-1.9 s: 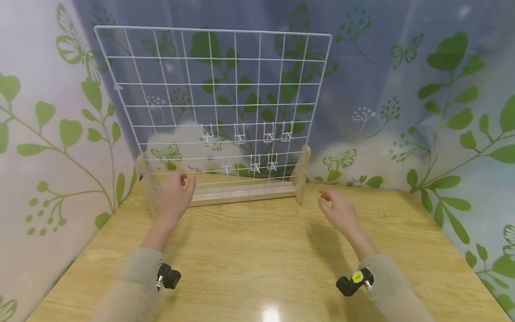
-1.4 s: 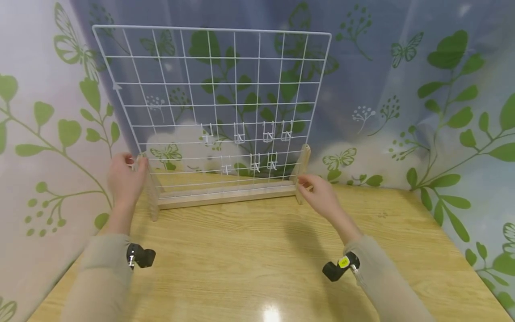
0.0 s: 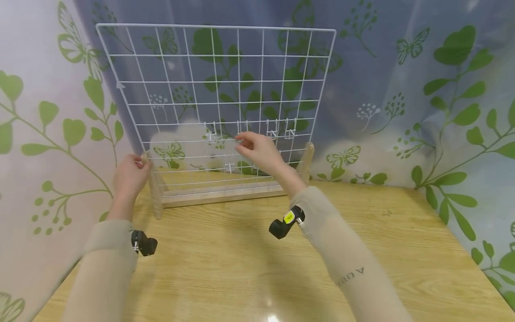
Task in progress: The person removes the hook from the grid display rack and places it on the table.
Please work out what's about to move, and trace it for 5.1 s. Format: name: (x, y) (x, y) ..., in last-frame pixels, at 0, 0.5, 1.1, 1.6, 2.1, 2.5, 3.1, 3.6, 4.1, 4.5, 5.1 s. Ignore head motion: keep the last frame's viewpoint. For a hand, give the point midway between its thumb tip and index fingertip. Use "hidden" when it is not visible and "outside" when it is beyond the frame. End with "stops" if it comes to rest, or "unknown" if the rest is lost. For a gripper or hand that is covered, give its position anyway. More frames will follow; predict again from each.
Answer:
white wire hook: (211, 133) (211, 133) (210, 135) (209, 133) (207, 133) (205, 133) (203, 126) (209, 139) (217, 172) (224, 194) (220, 221)
right hand: (236, 144) (224, 141) (213, 131) (210, 133) (207, 135) (205, 137) (202, 133) (210, 146) (219, 179) (224, 199) (220, 224)

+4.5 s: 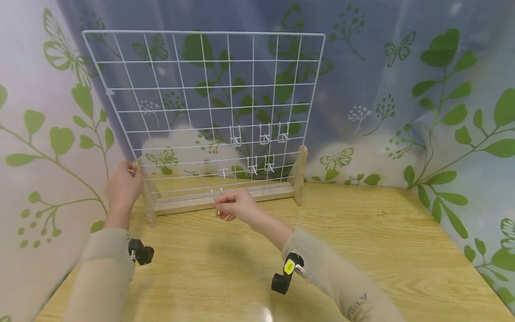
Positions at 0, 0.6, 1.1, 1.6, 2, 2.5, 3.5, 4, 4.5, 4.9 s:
white wire hook: (217, 199) (214, 228) (214, 244) (214, 250) (214, 255) (215, 260) stops
right hand: (218, 204) (215, 230) (214, 243) (214, 247) (216, 245) (221, 239) (241, 181) (245, 146) (241, 138) (238, 137)

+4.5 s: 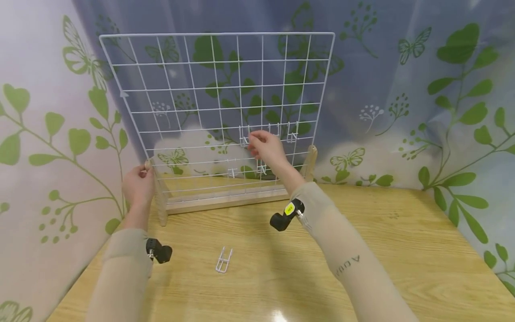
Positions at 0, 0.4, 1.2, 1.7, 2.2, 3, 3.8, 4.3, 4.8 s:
white wire hook: (245, 137) (244, 137) (243, 136) (243, 133) (244, 149) (256, 200) (255, 240) (251, 255) (249, 260)
right hand: (250, 137) (247, 136) (243, 137) (242, 135) (246, 151) (255, 201) (255, 239) (251, 250) (250, 254)

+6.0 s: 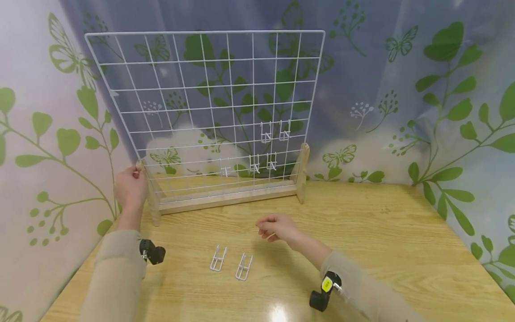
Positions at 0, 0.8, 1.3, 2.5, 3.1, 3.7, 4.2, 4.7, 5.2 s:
white wire hook: (266, 132) (266, 132) (266, 132) (266, 133) (260, 134) (259, 130) (259, 134) (264, 147) (265, 170)
right hand: (257, 222) (270, 178) (272, 158) (268, 135) (259, 134) (259, 133) (259, 136) (265, 149) (268, 171)

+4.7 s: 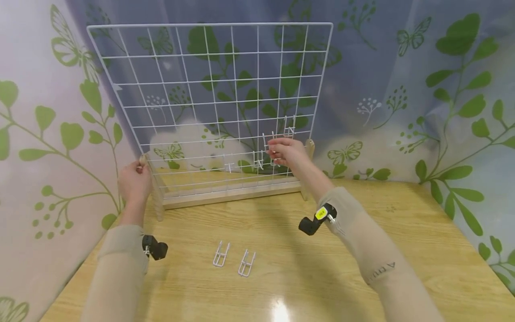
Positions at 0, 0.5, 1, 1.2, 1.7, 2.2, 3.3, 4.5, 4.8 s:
white wire hook: (268, 143) (269, 167) (270, 192) (272, 201) (272, 221) (271, 240) (271, 263) (270, 270) (270, 270)
right hand: (270, 145) (272, 168) (273, 194) (275, 202) (275, 222) (275, 240) (272, 256) (285, 205) (291, 183)

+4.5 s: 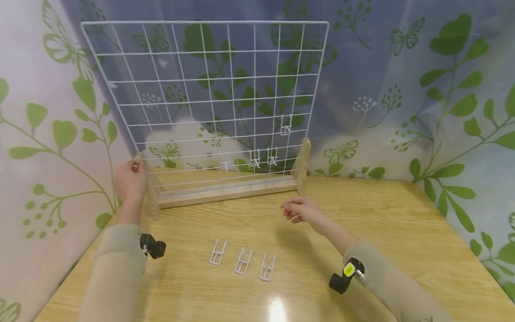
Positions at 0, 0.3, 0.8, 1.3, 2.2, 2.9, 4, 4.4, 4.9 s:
white wire hook: (286, 125) (286, 125) (286, 125) (286, 125) (282, 127) (281, 126) (282, 145) (278, 166) (284, 183)
right hand: (282, 204) (287, 182) (291, 150) (293, 130) (283, 126) (280, 127) (283, 147) (280, 168) (286, 186)

